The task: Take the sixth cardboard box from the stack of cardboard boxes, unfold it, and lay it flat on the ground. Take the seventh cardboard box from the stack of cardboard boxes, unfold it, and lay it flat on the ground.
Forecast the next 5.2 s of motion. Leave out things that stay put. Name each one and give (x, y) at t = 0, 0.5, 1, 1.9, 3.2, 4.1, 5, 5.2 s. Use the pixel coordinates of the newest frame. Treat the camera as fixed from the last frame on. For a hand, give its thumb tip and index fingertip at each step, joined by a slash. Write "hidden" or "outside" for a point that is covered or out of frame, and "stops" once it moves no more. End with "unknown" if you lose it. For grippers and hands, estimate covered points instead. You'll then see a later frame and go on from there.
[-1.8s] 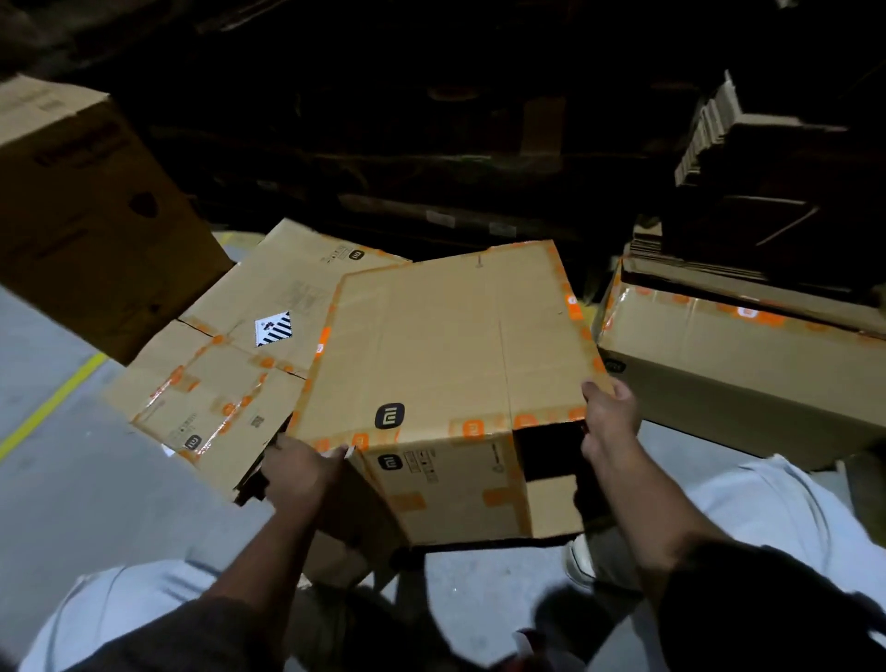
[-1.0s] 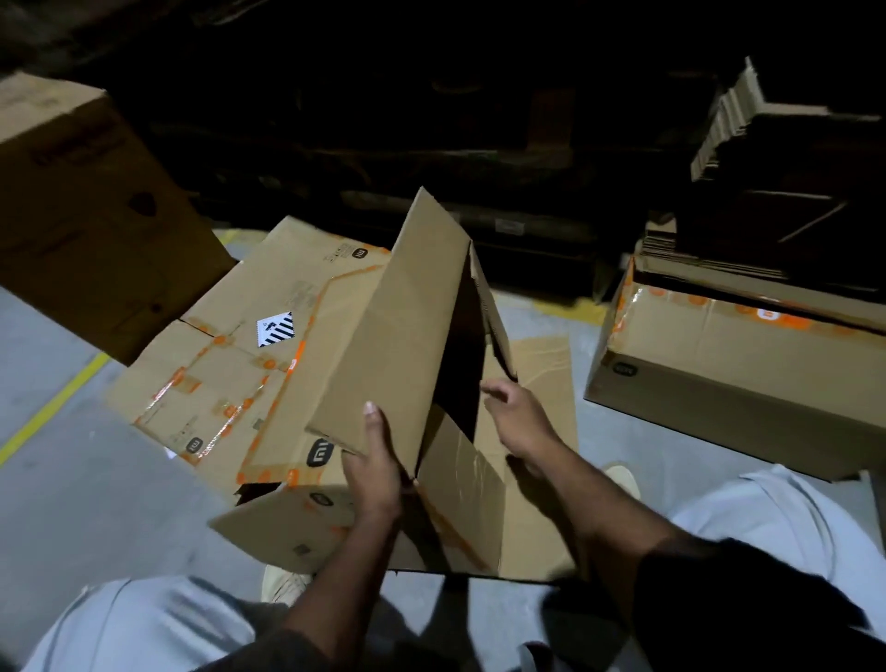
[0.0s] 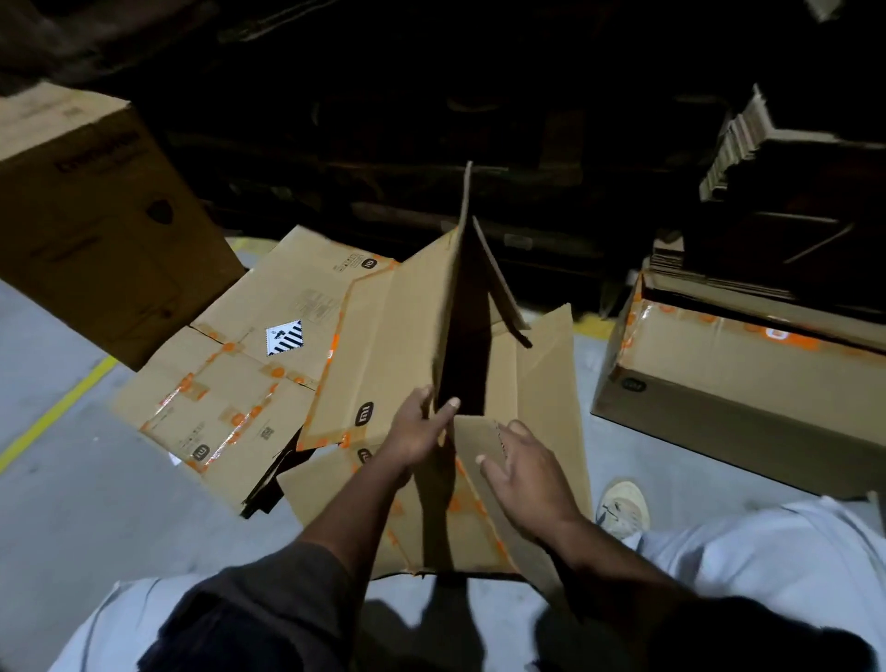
tan Mi cardboard box with orange tape: (429, 409) (437, 425) (413, 433) (314, 380) (244, 321) (167, 414) stops
left hand: (452, 392)/(438, 394) (390, 464)/(322, 515) (376, 468)/(380, 486) (183, 437)/(204, 429) (241, 426)/(224, 425) (465, 328)/(459, 317) outside outside
right hand: (480, 454)/(479, 439) (528, 396)/(545, 391) (527, 417)/(558, 422) (475, 347)/(481, 359) (318, 375)/(340, 356) (529, 313)/(518, 298) unknown

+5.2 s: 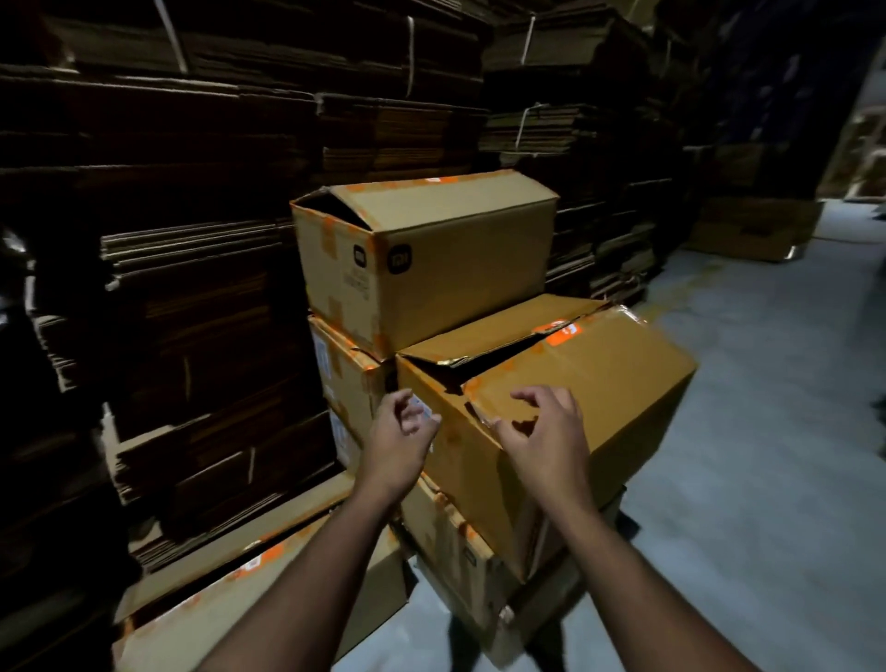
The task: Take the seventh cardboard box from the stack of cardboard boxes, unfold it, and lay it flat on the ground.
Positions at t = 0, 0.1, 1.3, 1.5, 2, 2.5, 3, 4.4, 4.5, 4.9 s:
brown cardboard box with white label: (547, 409) (547, 409) (537, 458) (556, 482) (550, 622) outside hidden outside outside outside
left hand: (432, 410)/(411, 386) (450, 392)/(424, 365) (416, 423)/(393, 390) (394, 447)/(407, 402) (303, 574)/(325, 502) outside unknown
right hand: (493, 414)/(510, 387) (489, 431)/(527, 392) (661, 491)/(675, 418) (719, 503)/(710, 423) (776, 594)/(719, 492) outside/(687, 614) outside/(128, 635) outside outside outside

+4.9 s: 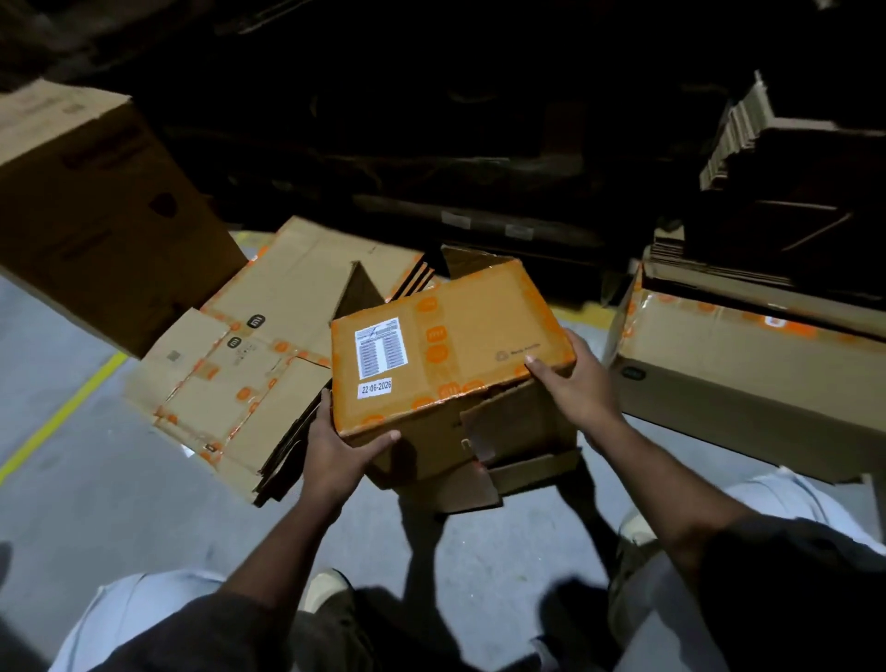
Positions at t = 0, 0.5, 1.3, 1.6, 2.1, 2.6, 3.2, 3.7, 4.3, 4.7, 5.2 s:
brown cardboard box with white label: (454, 374) (432, 385) (433, 379) (446, 383) (452, 350) (450, 367) (441, 369) (446, 362) (455, 354) (476, 353) (534, 364)
left hand: (402, 432)/(337, 388) (454, 480)/(452, 504) (392, 404)/(359, 396) (375, 410)/(347, 402) (454, 468)/(401, 388) (338, 389)/(335, 355) (332, 370)/(347, 375) (325, 358)/(328, 401) (354, 403)/(369, 425) (368, 361)/(401, 359) (513, 321)/(516, 329)
right hand: (529, 352)/(558, 327) (384, 359)/(379, 301) (471, 423)/(496, 393) (461, 414)/(475, 413) (454, 353)/(457, 344) (438, 364)/(474, 335) (453, 444)/(491, 460) (511, 421)/(530, 406) (598, 381)/(595, 378) (629, 357)/(617, 398) (621, 386)/(591, 396)

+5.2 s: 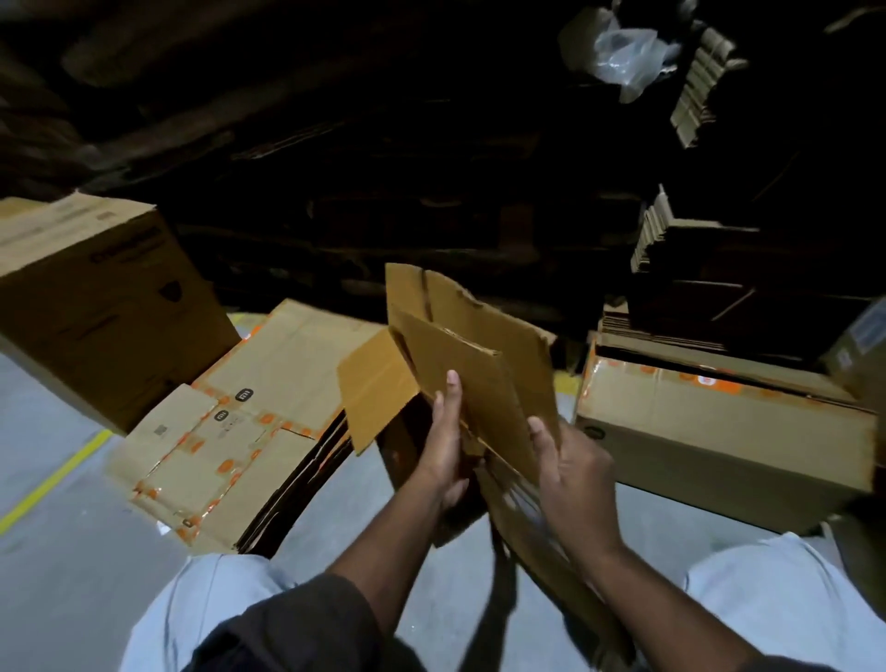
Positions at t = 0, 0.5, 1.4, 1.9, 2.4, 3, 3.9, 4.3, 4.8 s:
brown cardboard box with white label: (478, 409) (429, 413) (330, 370) (290, 366) (244, 329) (272, 422) (271, 400) (280, 398) (280, 398)
left hand: (458, 374)/(469, 384) (340, 394)/(384, 397) (248, 387)/(247, 390) (259, 397)/(259, 402) (153, 361)/(155, 349) (231, 464)/(227, 463) (211, 466)/(191, 463) (223, 461)/(186, 463) (318, 378)/(305, 366)
right hand: (537, 419)/(521, 432) (389, 449)/(379, 392) (473, 511)/(450, 432) (409, 451)/(370, 394) (313, 394)/(273, 341) (259, 471)/(248, 453) (245, 502)/(247, 476) (256, 447)/(253, 430) (326, 388)/(330, 368)

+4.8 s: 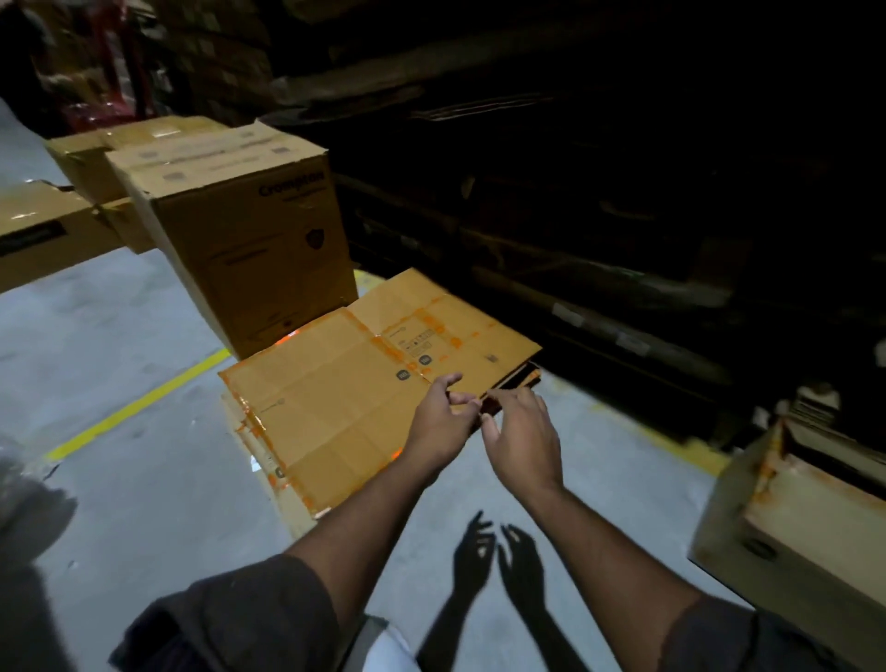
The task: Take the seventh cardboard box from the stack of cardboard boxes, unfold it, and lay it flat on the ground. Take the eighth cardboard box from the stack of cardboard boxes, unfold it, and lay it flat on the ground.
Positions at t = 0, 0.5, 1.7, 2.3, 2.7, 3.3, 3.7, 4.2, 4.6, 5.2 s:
long tan Mi cardboard box with orange tape: hidden hidden hidden hidden hidden hidden hidden hidden outside (673, 635)
left hand: (478, 397)/(460, 375) (883, 461)/outside unknown
right hand: (486, 413)/(492, 388) outside unknown

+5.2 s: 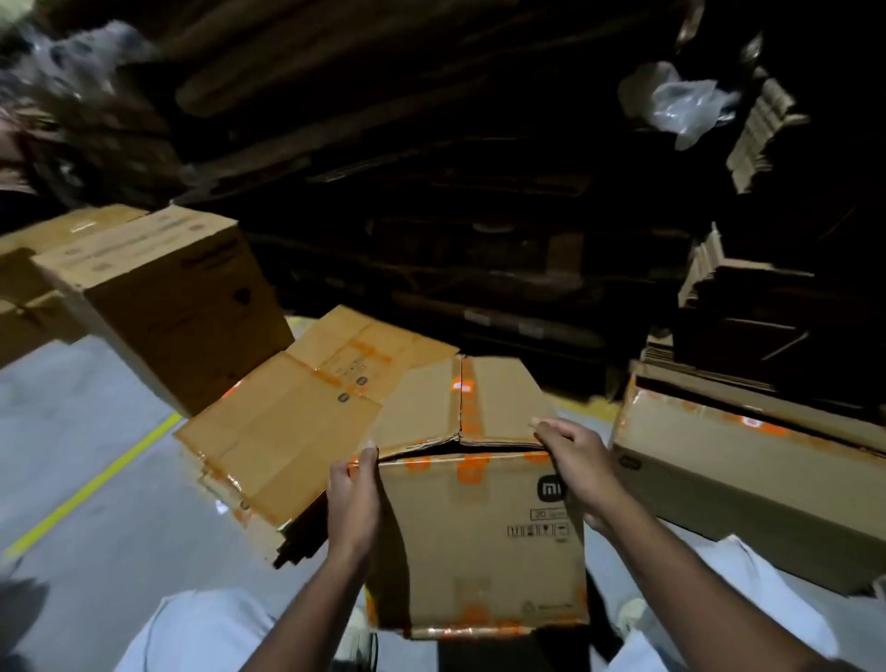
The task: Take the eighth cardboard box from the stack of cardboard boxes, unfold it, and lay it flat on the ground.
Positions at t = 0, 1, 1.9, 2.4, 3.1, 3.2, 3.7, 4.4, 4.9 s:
long tan Mi cardboard box with orange tape: (471, 485) (464, 459) (473, 464) (500, 476) (516, 469) (512, 469) (495, 472) (468, 487) (475, 500)
left hand: (365, 439)/(364, 455) (401, 408)/(367, 414) (465, 530)/(449, 542) (438, 532)/(430, 522) (487, 576)/(478, 538) (487, 578)/(476, 535) (480, 557)/(452, 503) (410, 472)/(403, 503) (426, 524)/(419, 530)
right hand: (531, 417)/(524, 424) (569, 453)/(531, 469) (459, 449)/(446, 431) (494, 591)/(492, 588) (527, 529)/(539, 495) (517, 527)/(527, 495) (493, 519)/(505, 485) (483, 529)/(493, 514) (502, 573)/(523, 559)

